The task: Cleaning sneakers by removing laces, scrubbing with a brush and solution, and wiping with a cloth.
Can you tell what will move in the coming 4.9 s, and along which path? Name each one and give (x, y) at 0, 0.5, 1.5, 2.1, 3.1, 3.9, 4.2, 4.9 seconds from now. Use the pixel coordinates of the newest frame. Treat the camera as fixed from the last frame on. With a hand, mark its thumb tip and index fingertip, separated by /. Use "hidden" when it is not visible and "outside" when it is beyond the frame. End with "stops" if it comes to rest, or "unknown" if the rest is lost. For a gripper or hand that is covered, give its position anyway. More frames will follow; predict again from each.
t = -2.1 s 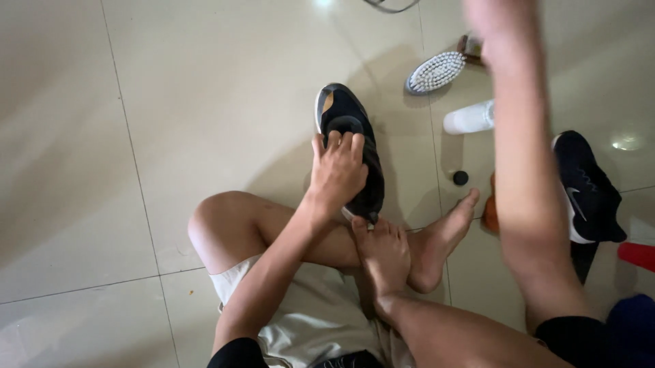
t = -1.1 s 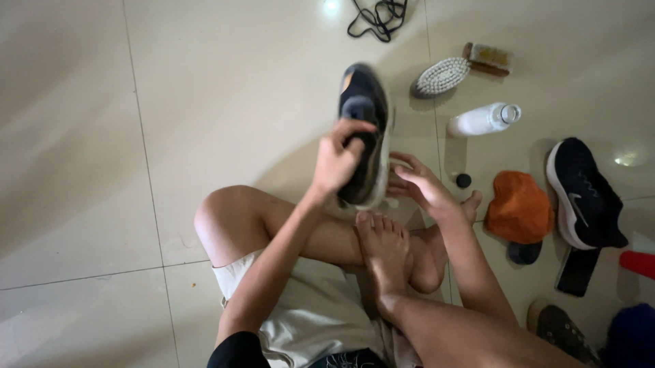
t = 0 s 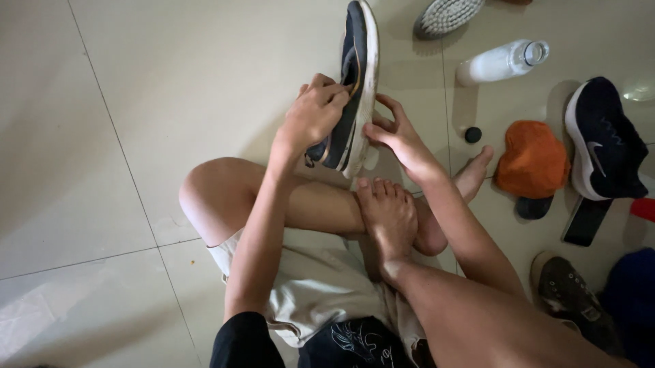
dark gray sneaker with tan trim: (352, 92) (351, 89) (353, 90) (358, 89) (358, 89) (358, 89) (358, 89) (322, 100)
clear bottle of white cleaning solution: (501, 62) (501, 62) (518, 59) (535, 68) (571, 63) (573, 66) (586, 55) (586, 73)
oval white-bristled scrub brush: (448, 15) (448, 15) (448, 15) (448, 15) (448, 15) outside outside outside
left hand: (348, 98)/(354, 98) (356, 94)/(340, 75) (346, 71)/(325, 67) (376, 81)/(349, 36) (521, 22)/outside outside outside (340, 113)/(313, 84)
right hand: (363, 126)/(377, 93) (476, 105)/(526, 93) (485, 72)/(520, 45) (497, 73)/(539, 61) (519, 83)/(553, 70) (523, 81)/(572, 64) (537, 68)/(584, 54) (554, 135)/(553, 142)

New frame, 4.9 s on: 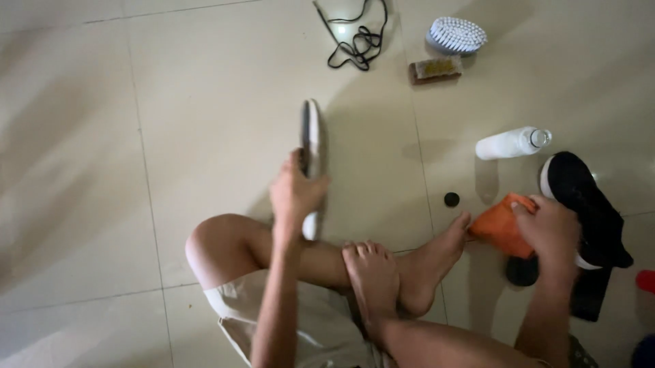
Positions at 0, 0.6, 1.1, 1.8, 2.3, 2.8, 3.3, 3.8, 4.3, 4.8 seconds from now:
dark gray sneaker with tan trim: (310, 167) (119, 146) (69, 174) (69, 174) (69, 174) (69, 174) (69, 174) (69, 174) (133, 146) (292, 142)
clear bottle of white cleaning solution: (512, 143) (512, 143) (512, 143) (512, 143) (512, 143) (512, 143) (512, 143) (509, 151) (559, 152) (398, 152)
orange cloth: (504, 225) (344, 154) (320, 195) (281, 154) (321, 80) (323, 141) (334, 152) stops
left hand: (324, 177)/(306, 155) (129, 148)/(81, 128) (300, 187)/(317, 172) (183, 108)/(192, 129) (176, 121)/(192, 127) (252, 206)/(254, 204) (261, 219)/(263, 218) (109, 190)/(36, 189) (122, 172)/(98, 166) (297, 165)/(275, 133)
right hand: (516, 206)/(519, 212) (391, 136)/(385, 129) (344, 158)/(331, 141) (346, 165)/(356, 164) (419, 103)/(416, 90) (391, 207)/(388, 200) (471, 178)/(512, 175) (500, 137)/(523, 133) (544, 145)/(578, 131) (390, 151)/(404, 128)

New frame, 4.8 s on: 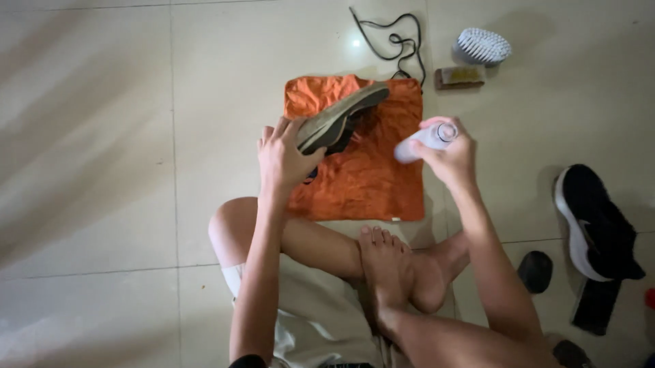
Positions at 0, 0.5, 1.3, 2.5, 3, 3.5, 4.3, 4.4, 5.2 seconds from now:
dark gray sneaker with tan trim: (336, 121) (338, 125) (333, 128) (323, 131) (323, 127) (320, 133) (326, 159) stops
clear bottle of white cleaning solution: (426, 142) (425, 137) (455, 140) (466, 146) (453, 154) (449, 153) (436, 139) (432, 140) (408, 127)
left hand: (324, 153)/(305, 121) (323, 164)/(305, 137) (314, 162)/(270, 140) (278, 127)/(254, 134) (286, 127)/(261, 150) (297, 129)/(278, 143) (324, 123)/(303, 121) (325, 124)/(303, 123) (325, 132)/(297, 126)
right hand: (415, 144)/(430, 122) (411, 148)/(428, 122) (452, 145)/(474, 129) (463, 152)/(479, 140) (444, 164)/(464, 142) (441, 161)/(459, 144) (422, 150)/(443, 127) (421, 146)/(439, 130) (399, 134)/(414, 113)

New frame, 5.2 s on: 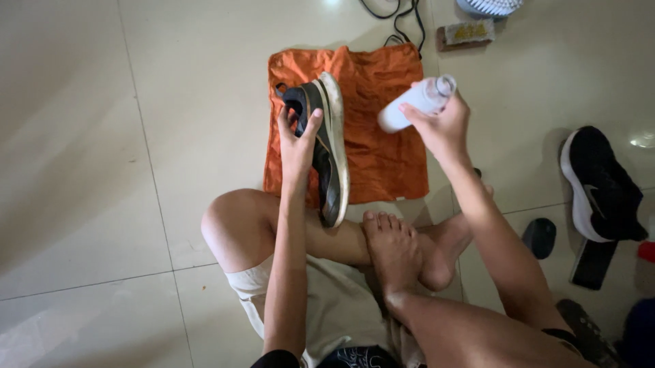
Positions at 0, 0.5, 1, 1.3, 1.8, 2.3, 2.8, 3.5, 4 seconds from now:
clear bottle of white cleaning solution: (418, 103) (405, 108) (397, 117) (402, 116) stops
small black bottle cap: (478, 173) (478, 173) (478, 173) (476, 168) (475, 163) (463, 135) (425, 114) (415, 111) (417, 116)
left hand: (319, 112)/(284, 105) (319, 111)/(284, 103) (320, 113)/(284, 105) (319, 111)/(281, 105) (316, 113)/(272, 93) (416, 155)/(386, 97) (420, 130)/(404, 98) (412, 132)/(401, 100) (421, 136)/(391, 107)
right hand: (404, 109)/(421, 84) (387, 119)/(405, 91) (387, 130)/(409, 91) (396, 124)/(419, 76) (471, 164)/(473, 160) (457, 148)/(463, 125) (426, 119)/(419, 105) (399, 116)/(423, 103) (402, 122)/(430, 112)

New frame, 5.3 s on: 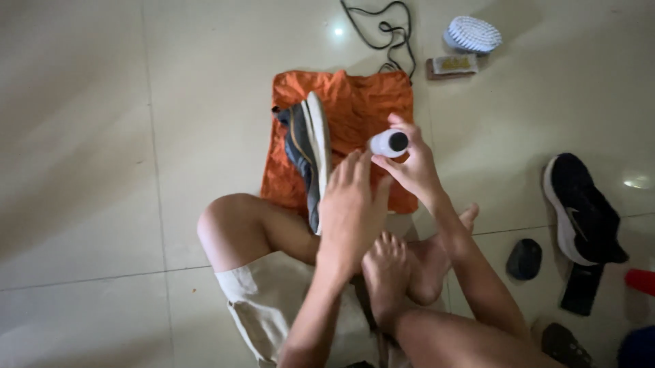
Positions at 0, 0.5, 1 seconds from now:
clear bottle of white cleaning solution: (388, 143) (402, 141) (407, 144)
small black bottle cap: (398, 141) (434, 129) (415, 145)
left hand: (391, 182)/(369, 152) (280, 144)/(279, 143) (279, 143)/(278, 148)
right hand: (371, 156)/(394, 122) (386, 144)/(400, 125) (390, 150)/(407, 134)

